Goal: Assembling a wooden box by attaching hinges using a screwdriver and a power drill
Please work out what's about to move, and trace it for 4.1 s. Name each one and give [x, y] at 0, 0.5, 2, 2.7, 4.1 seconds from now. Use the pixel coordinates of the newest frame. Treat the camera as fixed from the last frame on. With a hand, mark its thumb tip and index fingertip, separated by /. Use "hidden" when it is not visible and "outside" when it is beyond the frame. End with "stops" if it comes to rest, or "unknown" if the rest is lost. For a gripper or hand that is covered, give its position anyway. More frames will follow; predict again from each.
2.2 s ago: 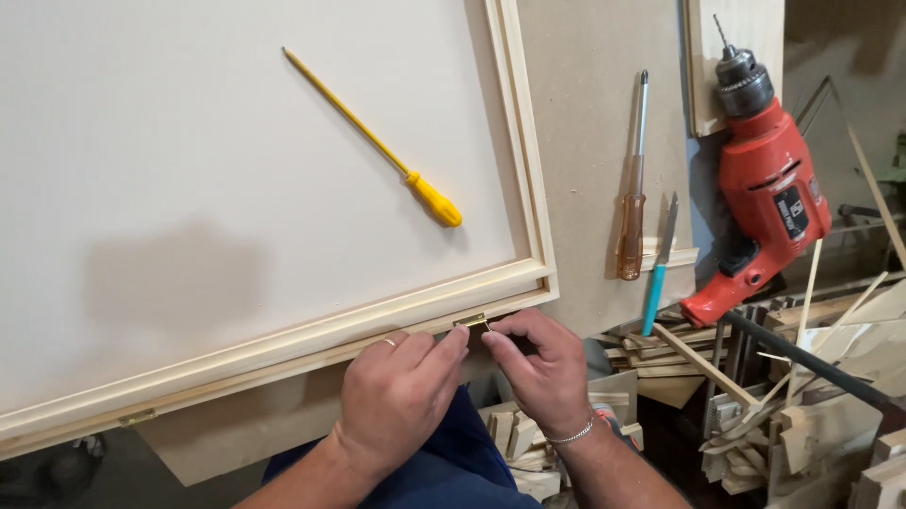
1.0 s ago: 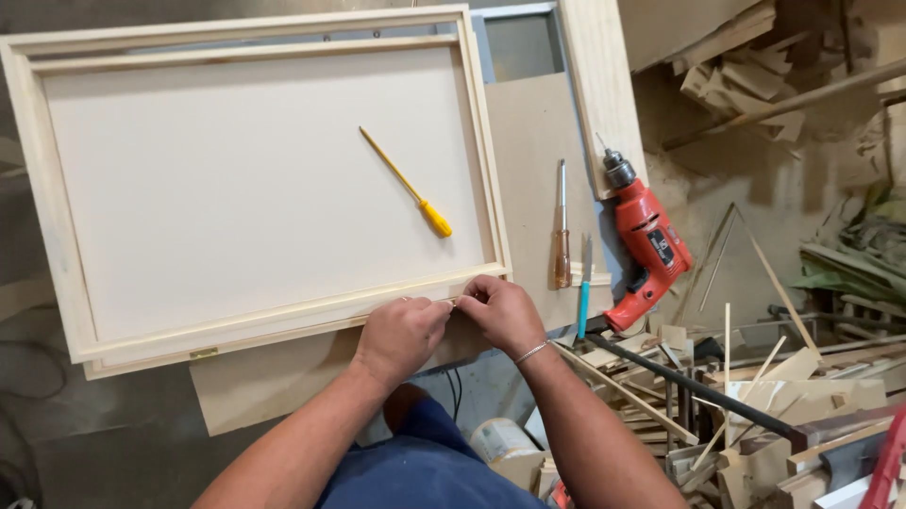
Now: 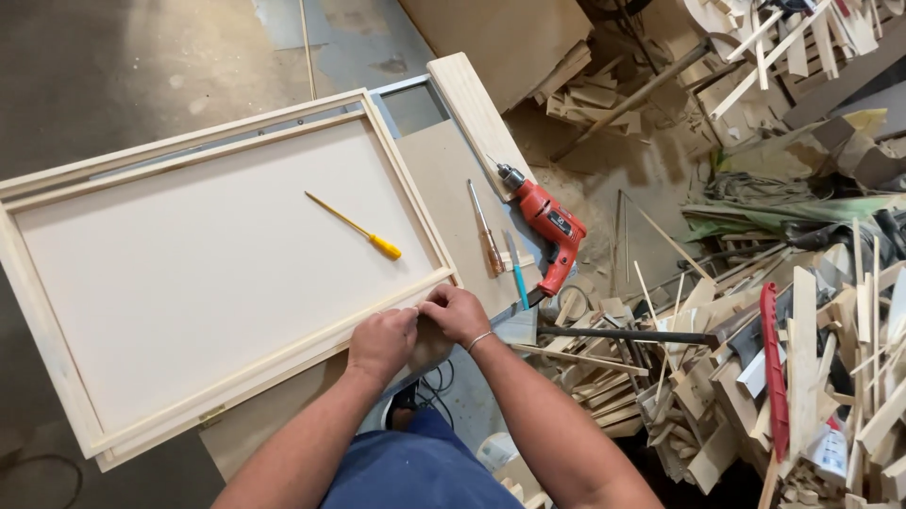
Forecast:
screwdriver with translucent brown handle: [486, 229] [480, 225] [439, 299] [443, 298] [447, 294]
right hand: [421, 305]/[428, 303] [485, 252]/[499, 256] [453, 294]/[449, 286] [456, 292]/[454, 284] [447, 290]/[472, 281]

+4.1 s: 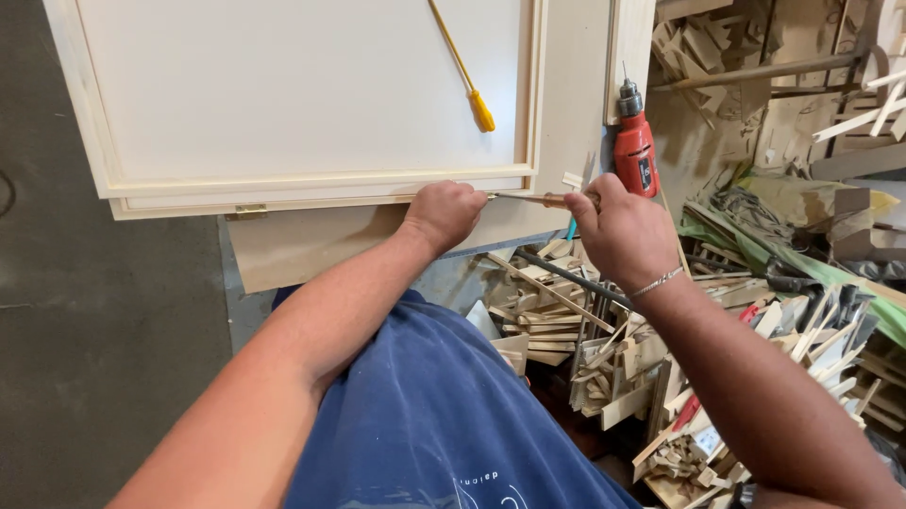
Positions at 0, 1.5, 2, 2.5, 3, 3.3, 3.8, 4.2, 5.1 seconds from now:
screwdriver with translucent brown handle: [546, 199] [556, 199] [557, 202] [555, 199] [548, 202] [551, 207] [549, 202] [556, 195] [564, 207]
right hand: [566, 199]/[588, 201] [587, 197]/[605, 199] [585, 213]/[594, 192] [574, 191]/[566, 200] [568, 205]/[560, 201] [582, 224]/[565, 206] [568, 213]/[558, 189] [576, 195]/[570, 191] [581, 223]/[581, 216]

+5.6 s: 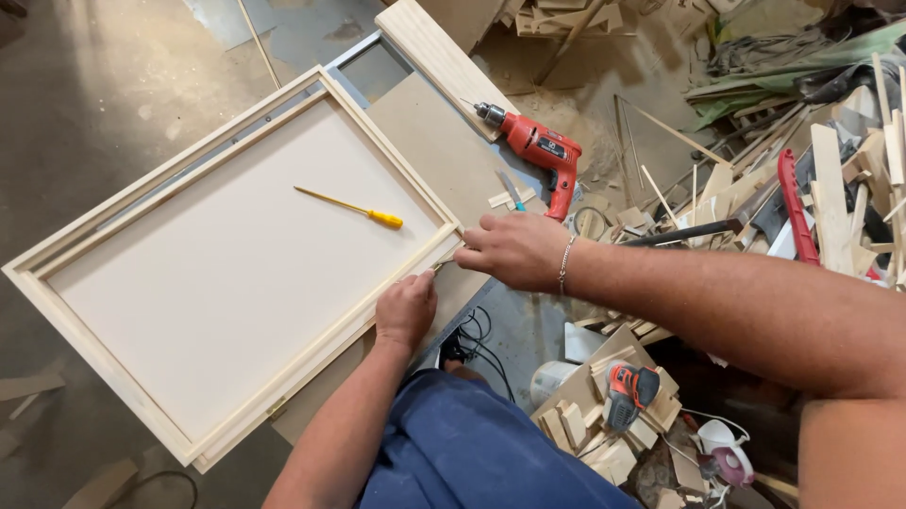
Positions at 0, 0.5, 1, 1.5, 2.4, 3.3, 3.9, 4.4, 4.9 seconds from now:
right hand: [481, 261]/[470, 251] [474, 259]/[471, 252] [471, 257]/[469, 250] [468, 256]/[472, 248] [462, 249]/[469, 239] [461, 244]/[473, 242] [470, 245]/[471, 225] [476, 252]/[474, 234] [474, 253]/[468, 250]

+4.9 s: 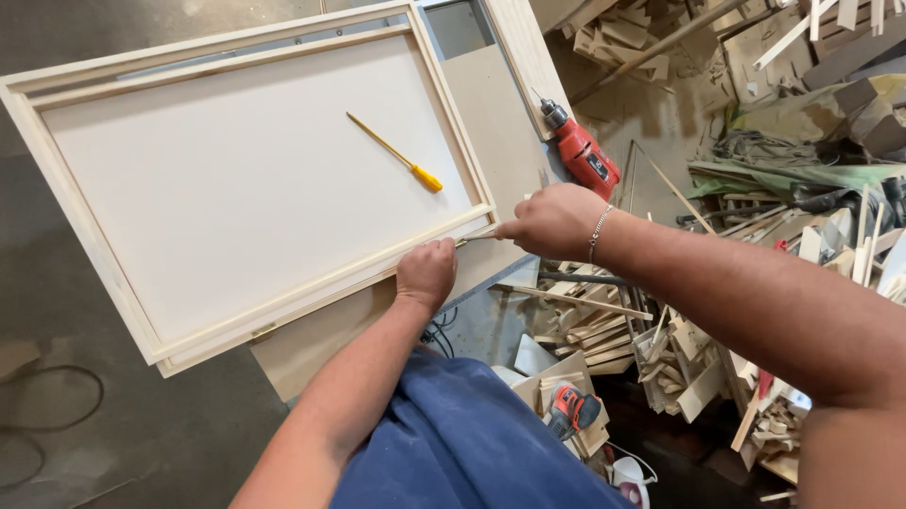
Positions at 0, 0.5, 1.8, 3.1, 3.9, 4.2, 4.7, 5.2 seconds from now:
screwdriver with translucent brown handle: [497, 233] [496, 236] [441, 323] [475, 273] [504, 286] [501, 286] [501, 293] [507, 292]
left hand: [450, 253]/[447, 255] [448, 252]/[446, 254] [392, 259]/[442, 266] [423, 279]/[427, 278] [417, 280]/[423, 273] [417, 282]/[423, 276] [421, 292]/[427, 288] [431, 292]/[436, 290]
right hand: [519, 240]/[513, 236] [521, 238]/[509, 238] [449, 316]/[435, 303] [485, 317]/[487, 287] [544, 284]/[545, 279] [540, 282]/[542, 279] [539, 288]/[540, 284] [536, 291]/[540, 278]

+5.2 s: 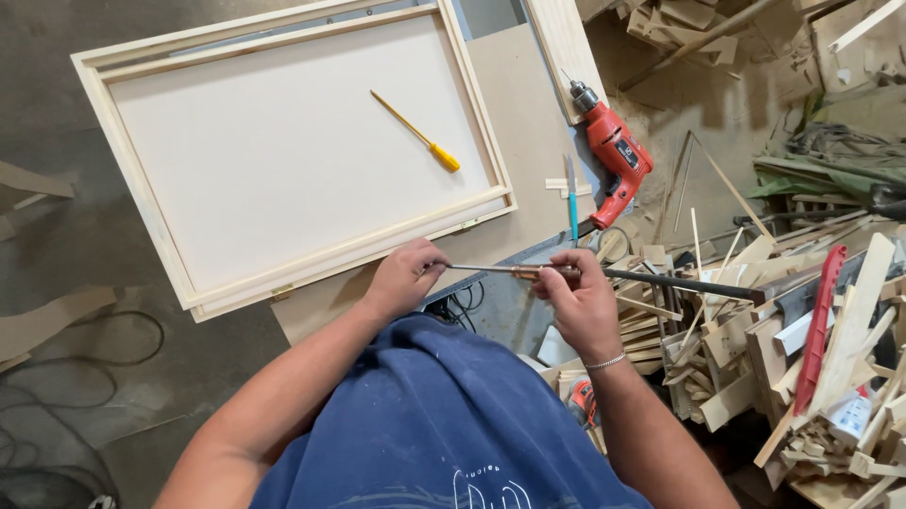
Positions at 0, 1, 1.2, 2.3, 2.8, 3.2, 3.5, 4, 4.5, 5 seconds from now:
screwdriver with translucent brown handle: [514, 270] [510, 225] [510, 225] [507, 224] [502, 218] [493, 221] [495, 220] [503, 211] [486, 219] [495, 214]
left hand: [443, 266]/[447, 264] [460, 227]/[469, 222] [461, 226]/[470, 222] [459, 225]/[467, 220] [462, 227]/[469, 227] [466, 232]/[466, 227] stops
right hand: [542, 270]/[549, 259] [521, 224]/[530, 214] [518, 225]/[527, 214] [508, 229]/[515, 217] [507, 224]/[515, 207] [495, 232]/[506, 211] [492, 219]/[526, 219] [517, 194]/[529, 190] [491, 226]/[504, 210] [499, 216]/[528, 205]

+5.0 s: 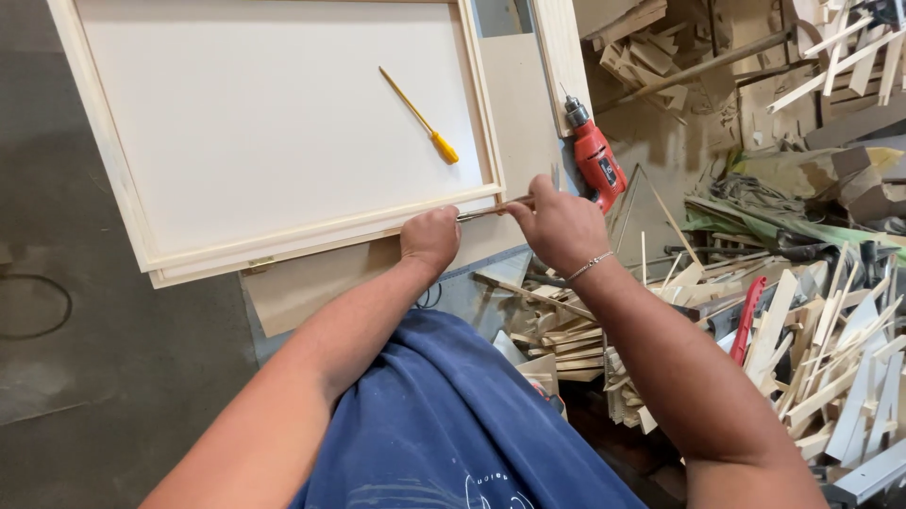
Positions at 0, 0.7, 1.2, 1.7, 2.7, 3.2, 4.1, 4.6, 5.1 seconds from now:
screwdriver with translucent brown handle: [503, 208] [491, 234] [495, 217] [497, 216] [508, 221] stops
left hand: [453, 224]/[451, 226] [457, 223]/[452, 227] [454, 221]/[450, 228] [461, 225]/[450, 226] [455, 252]/[452, 243] [459, 273]/[457, 235] [455, 266]/[455, 237] stops
right hand: [508, 209]/[535, 203] [499, 251]/[509, 239] [508, 227]/[516, 220] [519, 230]/[517, 215] [531, 228]/[516, 215] [525, 234]/[506, 218] [526, 218]/[529, 222] [526, 219]/[512, 217] [523, 229]/[516, 224]

